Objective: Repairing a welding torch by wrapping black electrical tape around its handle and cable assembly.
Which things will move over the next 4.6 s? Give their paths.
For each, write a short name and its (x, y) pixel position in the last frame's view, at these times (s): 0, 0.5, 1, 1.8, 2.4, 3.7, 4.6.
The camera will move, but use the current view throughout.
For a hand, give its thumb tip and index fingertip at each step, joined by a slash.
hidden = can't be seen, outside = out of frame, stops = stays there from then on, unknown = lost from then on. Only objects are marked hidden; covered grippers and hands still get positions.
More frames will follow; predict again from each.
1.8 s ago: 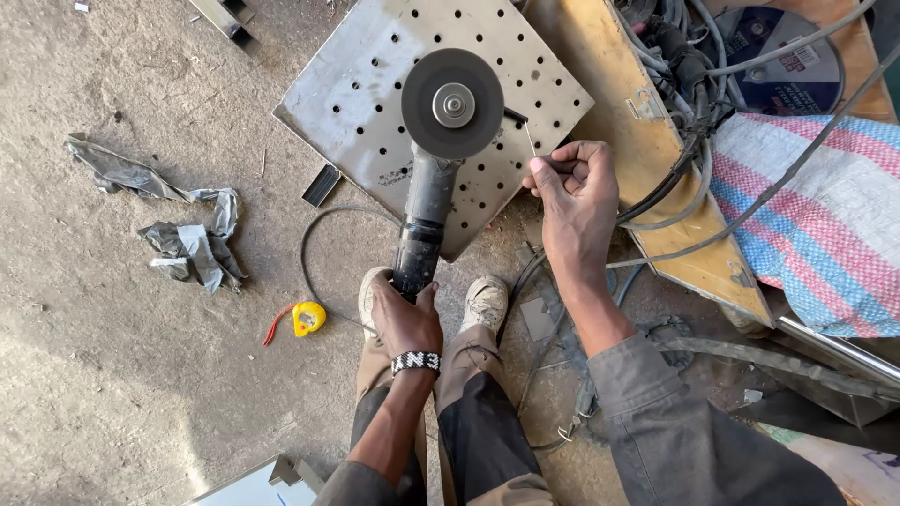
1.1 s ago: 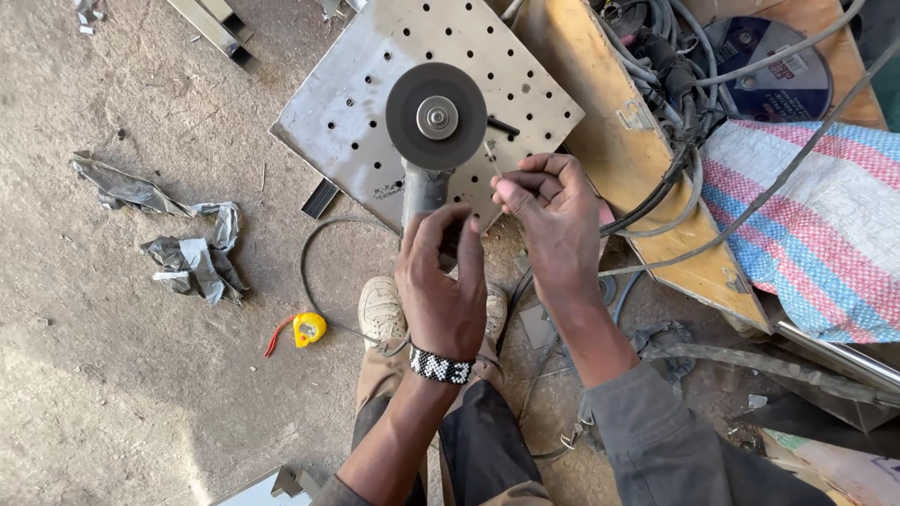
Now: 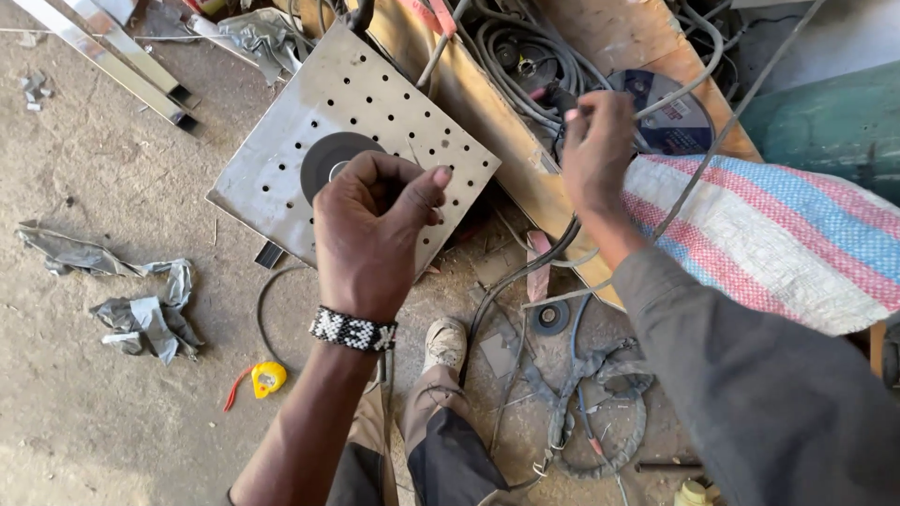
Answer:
angle grinder: (323, 186) (323, 186) (333, 191) (280, 242) stops
thin tungsten electrode: (420, 169) (312, 136) (296, 140) (223, 166) (331, 222) (359, 287) (349, 299)
small copper collet: hidden hidden hidden hidden (341, 198) (278, 271) (290, 271)
left hand: (451, 172)/(429, 186) (325, 146)/(337, 156) (309, 154)/(327, 158) (232, 182)/(248, 177) (350, 224)/(344, 220) (258, 247)/(283, 233) (267, 244)/(269, 246)
right hand: (573, 111)/(578, 105) (375, 247)/(390, 232) (347, 269)/(355, 242) (369, 182)/(373, 179) (364, 226)/(368, 215) (357, 322)/(352, 281) (351, 331)/(357, 288)

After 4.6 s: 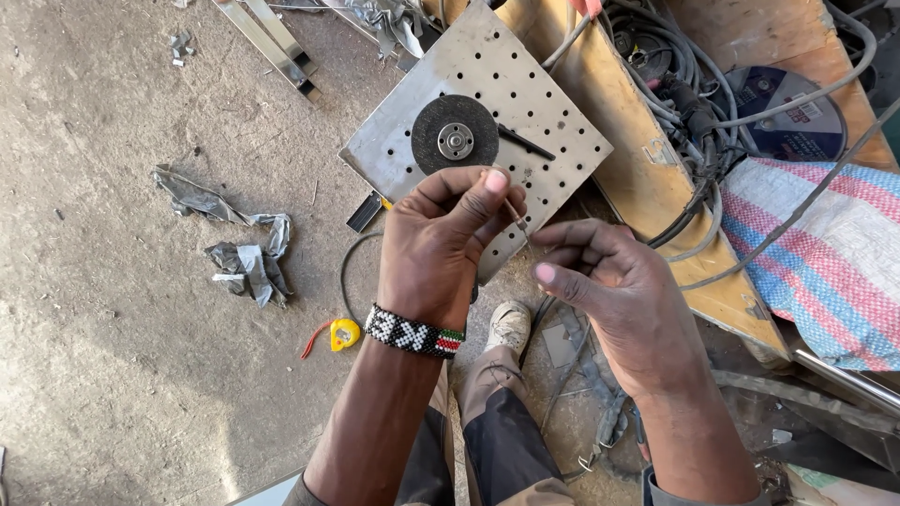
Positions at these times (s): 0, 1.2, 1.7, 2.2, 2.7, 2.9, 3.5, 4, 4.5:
thin tungsten electrode: (533, 246) (557, 234) (561, 229) (573, 233) (562, 207) (559, 191) (582, 192) (590, 201) (595, 201)
small copper collet: (512, 209) (533, 198) (538, 199) (547, 201) (557, 199) (559, 190) (580, 185) (583, 187) (591, 193)
left hand: (499, 182)/(495, 186) (554, 219)/(541, 209) (558, 217)/(551, 211) (572, 218)/(560, 213) (584, 220)/(578, 218) (588, 212)/(576, 209) (603, 204)/(591, 205) (610, 203)/(593, 207) (619, 212)/(601, 214)
right hand: (536, 273)/(536, 238) (565, 243)/(560, 241) (576, 241)/(564, 236) (582, 242)/(572, 242) (584, 236)/(577, 238) (594, 237)/(584, 233) (611, 230)/(599, 222) stops

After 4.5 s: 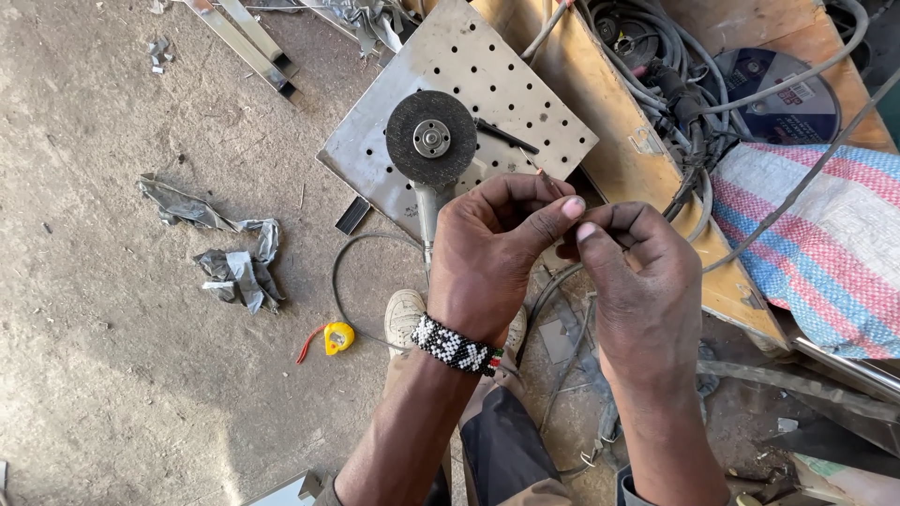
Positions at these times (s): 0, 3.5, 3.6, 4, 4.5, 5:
thin tungsten electrode: (561, 195) (558, 119) (561, 126) (536, 207) (515, 204) (528, 226)
small copper collet: (554, 187) hidden hidden (423, 149) (475, 167) (481, 189)
right hand: (582, 227)/(570, 223) (568, 88)/(550, 85) (561, 104)/(560, 98) (541, 211)/(548, 175) (520, 228)/(530, 213) (574, 207)/(547, 205)

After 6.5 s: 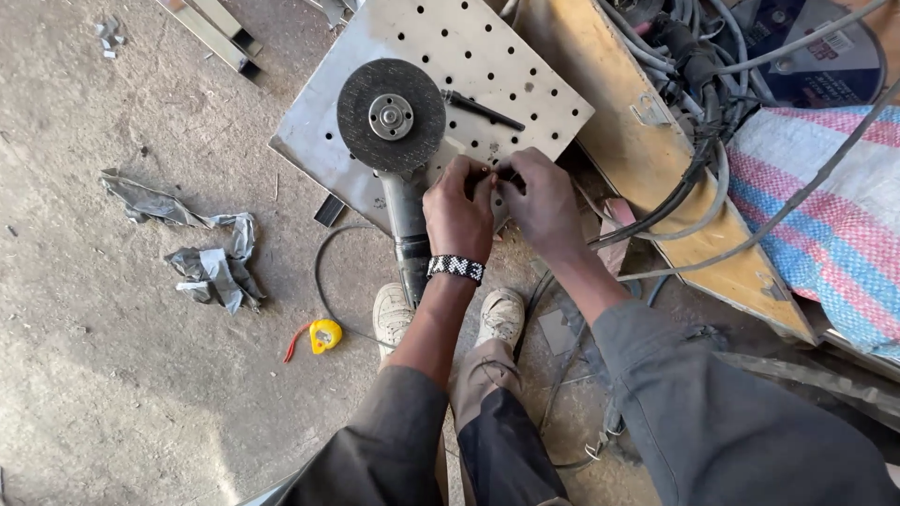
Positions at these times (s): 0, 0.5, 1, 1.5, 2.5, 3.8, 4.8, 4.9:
thin tungsten electrode: (492, 171) (494, 187) (497, 190) (501, 189) hidden hidden hidden hidden
small copper collet: (487, 173) (490, 189) (494, 192) (497, 190) (500, 191) (509, 185) stops
left hand: (493, 179)/(484, 174) (493, 188)/(485, 189) (495, 189)/(490, 191) (499, 188)/(493, 193) (500, 189)/(494, 188) (513, 184)/(510, 179) (506, 188)/(506, 179) (506, 189)/(506, 181)
right hand: (496, 184)/(493, 170) (498, 192)/(494, 180) (494, 192)/(493, 184) (499, 191)/(499, 186) (500, 199)/(496, 188) (507, 195)/(512, 184) (493, 190)/(501, 189) (497, 188)/(504, 187)

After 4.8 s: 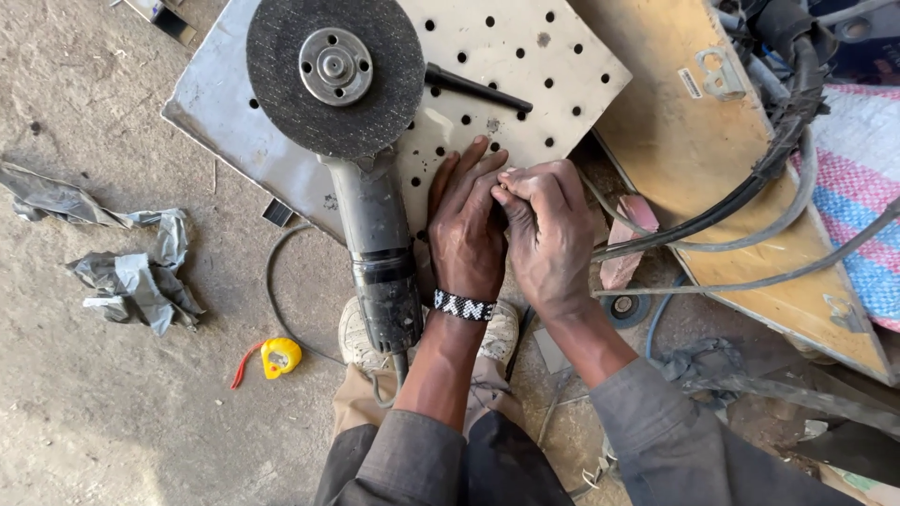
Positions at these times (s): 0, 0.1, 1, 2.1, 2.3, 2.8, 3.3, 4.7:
thin tungsten electrode: hidden hidden hidden hidden hidden (520, 144) (533, 178) outside
small copper collet: (506, 174) (509, 171) (510, 170) (509, 174) (505, 175) (526, 171) (548, 202) outside
left hand: (510, 182)/(510, 170) (510, 184)/(510, 171) (493, 181)/(494, 170) (498, 169)/(502, 168) (498, 170)/(499, 171) (501, 191)/(508, 166) (537, 179)/(535, 166) outside/(868, 89)
right hand: (493, 186)/(504, 184) (498, 183)/(508, 181) (502, 182)/(515, 185) (496, 175)/(515, 177) (497, 176)/(511, 178) (520, 181)/(537, 172) (545, 219)/(567, 202) outside/(871, 30)

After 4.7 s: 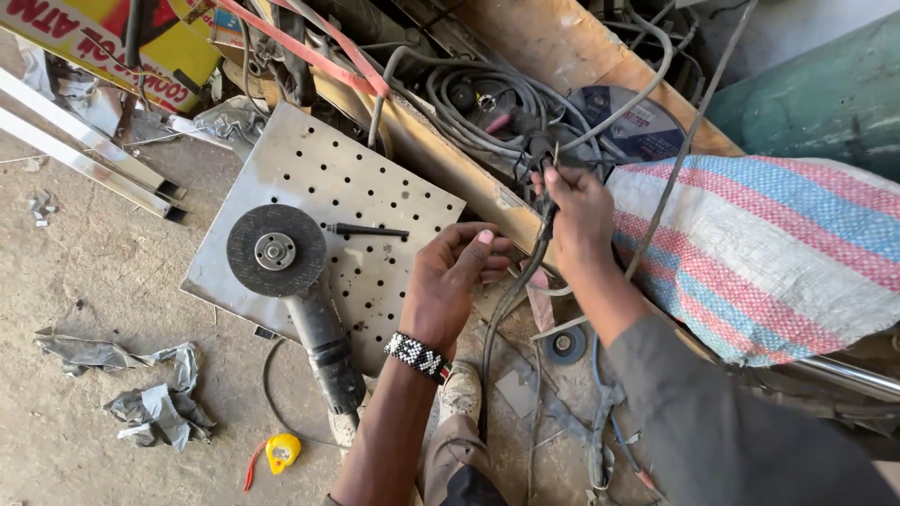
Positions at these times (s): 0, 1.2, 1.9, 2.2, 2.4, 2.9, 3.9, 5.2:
thin tungsten electrode: (555, 155) (365, 196) hidden hidden hidden hidden hidden hidden
small copper collet: (554, 170) (394, 200) hidden hidden hidden hidden hidden hidden
welding torch with pink nozzle: (537, 145) (428, 264) (415, 274) (369, 276) (400, 291) (449, 292) (445, 299) (456, 330)
long black torch back cap: (368, 231) (368, 231) (368, 231) (379, 237) (360, 239) (465, 253) (475, 260) (533, 295)
left hand: (487, 231)/(497, 228) (375, 322)/(395, 284) (339, 333)/(376, 314) (323, 332)/(331, 312) (343, 359)/(341, 330) (388, 372)/(384, 341) (395, 389)/(389, 358) outside/(370, 469)
right hand: (550, 169)/(546, 175) (391, 211)/(391, 188) (343, 218)/(352, 188) (382, 248)/(377, 226) (380, 247)/(386, 223) (485, 284)/(478, 258) (508, 279)/(498, 261) (493, 363)/(544, 318)

